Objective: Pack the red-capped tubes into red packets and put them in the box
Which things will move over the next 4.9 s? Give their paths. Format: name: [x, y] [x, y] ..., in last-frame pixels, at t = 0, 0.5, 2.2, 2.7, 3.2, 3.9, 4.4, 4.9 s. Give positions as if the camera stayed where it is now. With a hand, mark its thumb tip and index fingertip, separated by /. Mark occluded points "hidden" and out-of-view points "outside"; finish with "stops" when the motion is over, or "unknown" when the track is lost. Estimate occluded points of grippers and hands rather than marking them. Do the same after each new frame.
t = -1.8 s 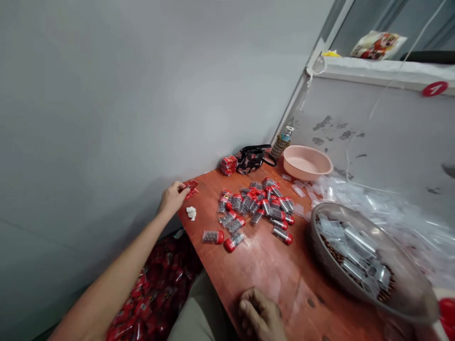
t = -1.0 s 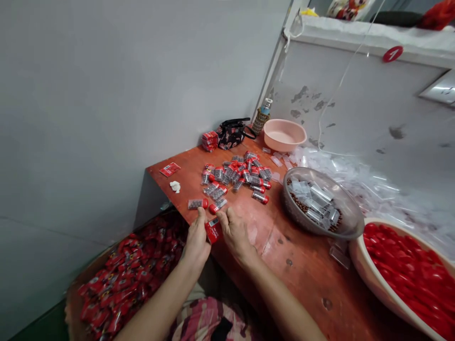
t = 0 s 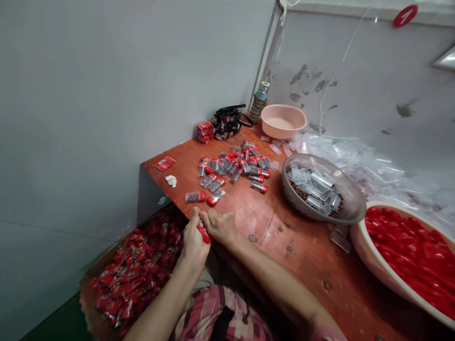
stack of red packets: [203, 231] [212, 222] hidden [188, 237] [196, 244] [236, 228] [242, 231] [242, 220]
left hand: [201, 210]/[209, 225] [191, 210]/[209, 211] [191, 205]/[199, 225] [187, 204]/[200, 212] [193, 206]/[201, 199] [216, 216]/[215, 211] [244, 244]/[245, 227] [203, 217]/[205, 207]
right hand: [197, 221]/[205, 227] [216, 205]/[222, 212] [195, 226]/[205, 229] [217, 217]/[214, 221] [194, 247]/[198, 231] [240, 227]/[237, 221] [246, 199]/[245, 200] [246, 213]/[243, 207]

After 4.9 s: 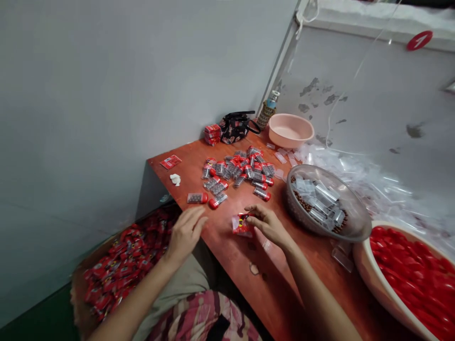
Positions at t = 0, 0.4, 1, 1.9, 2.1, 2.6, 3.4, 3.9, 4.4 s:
stack of red packets: [242, 224] [229, 233] [217, 240] [245, 223] stops
red packet: hidden hidden hidden [203, 243] [196, 245] [182, 226] [198, 215] [208, 214] [212, 211]
red-capped tube: [197, 198] [197, 198] [197, 198] [194, 198] [198, 197] [208, 194] [211, 231] [216, 232] [218, 232]
left hand: [204, 218]/[207, 208] [175, 186]/[171, 173] [204, 219]/[208, 215] [202, 242]/[202, 252] [196, 245]/[197, 253] [182, 227]/[181, 230] [201, 217]/[202, 218] [214, 222]/[215, 224] [218, 221]/[219, 224]
right hand: [247, 218]/[245, 211] [231, 228]/[229, 226] [218, 231]/[215, 224] [187, 196]/[198, 194] [183, 193]/[195, 193] [208, 203]/[207, 187] [213, 242]/[216, 234] [219, 242]/[225, 233] [220, 240]/[227, 232]

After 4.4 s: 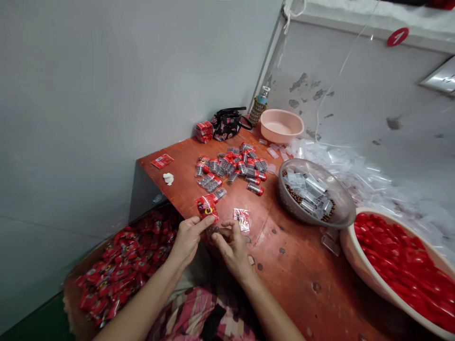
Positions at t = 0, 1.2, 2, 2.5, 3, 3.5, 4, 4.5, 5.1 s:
stack of red packets: [242, 220] [242, 220] [218, 219] [218, 226] stops
red packet: hidden hidden hidden [217, 217] [208, 220] [206, 213] [216, 210] [216, 210] [213, 218]
red-capped tube: [219, 194] [219, 194] [219, 194] [219, 194] [217, 195] [223, 223] [223, 224] [223, 227] [220, 231]
left hand: [213, 218]/[214, 221] [177, 237]/[188, 232] [215, 227]/[218, 219] [215, 226]/[213, 213] [207, 222]/[206, 227] [203, 210]/[203, 208] [217, 212]/[218, 213] [224, 220]/[223, 223] [222, 230]/[224, 235]
right hand: [216, 236]/[222, 228] [239, 225]/[240, 225] [231, 217]/[226, 212] [225, 215]/[227, 208] [222, 196]/[216, 194] [230, 225]/[225, 225] [230, 227]/[226, 224] [229, 228]/[225, 225] [220, 232]/[226, 223]

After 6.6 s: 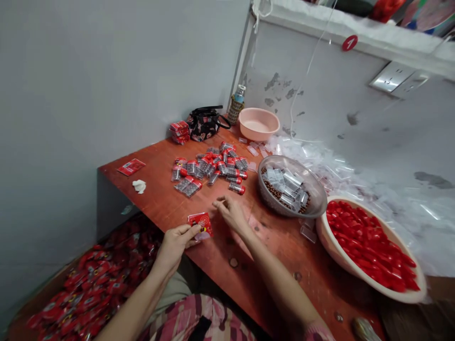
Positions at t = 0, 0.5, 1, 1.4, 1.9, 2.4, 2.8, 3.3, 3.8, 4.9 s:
red packet: [199, 224] [189, 224] [181, 222] [186, 221] [188, 218] [188, 216] [189, 217] [183, 218] [179, 225] hidden
red-capped tube: [237, 189] [235, 180] [200, 227] [197, 234] [198, 234] [198, 236] [199, 237] [194, 233] [192, 238] hidden
left hand: [201, 227]/[202, 230] [187, 222]/[187, 222] [177, 219]/[176, 216] [183, 218]/[185, 218] [192, 222]/[197, 224] [192, 223]/[196, 225] [193, 225]/[198, 228] [190, 224]/[193, 226] [187, 232]/[191, 233] [197, 230]/[200, 221]
right hand: [215, 202]/[217, 201] [240, 187]/[245, 184] [202, 237]/[204, 216] [198, 239]/[204, 219] [202, 236]/[209, 218] [200, 235]/[208, 219] [202, 233]/[209, 220] [199, 240]/[203, 230] [200, 246]/[202, 241] [209, 227]/[209, 228]

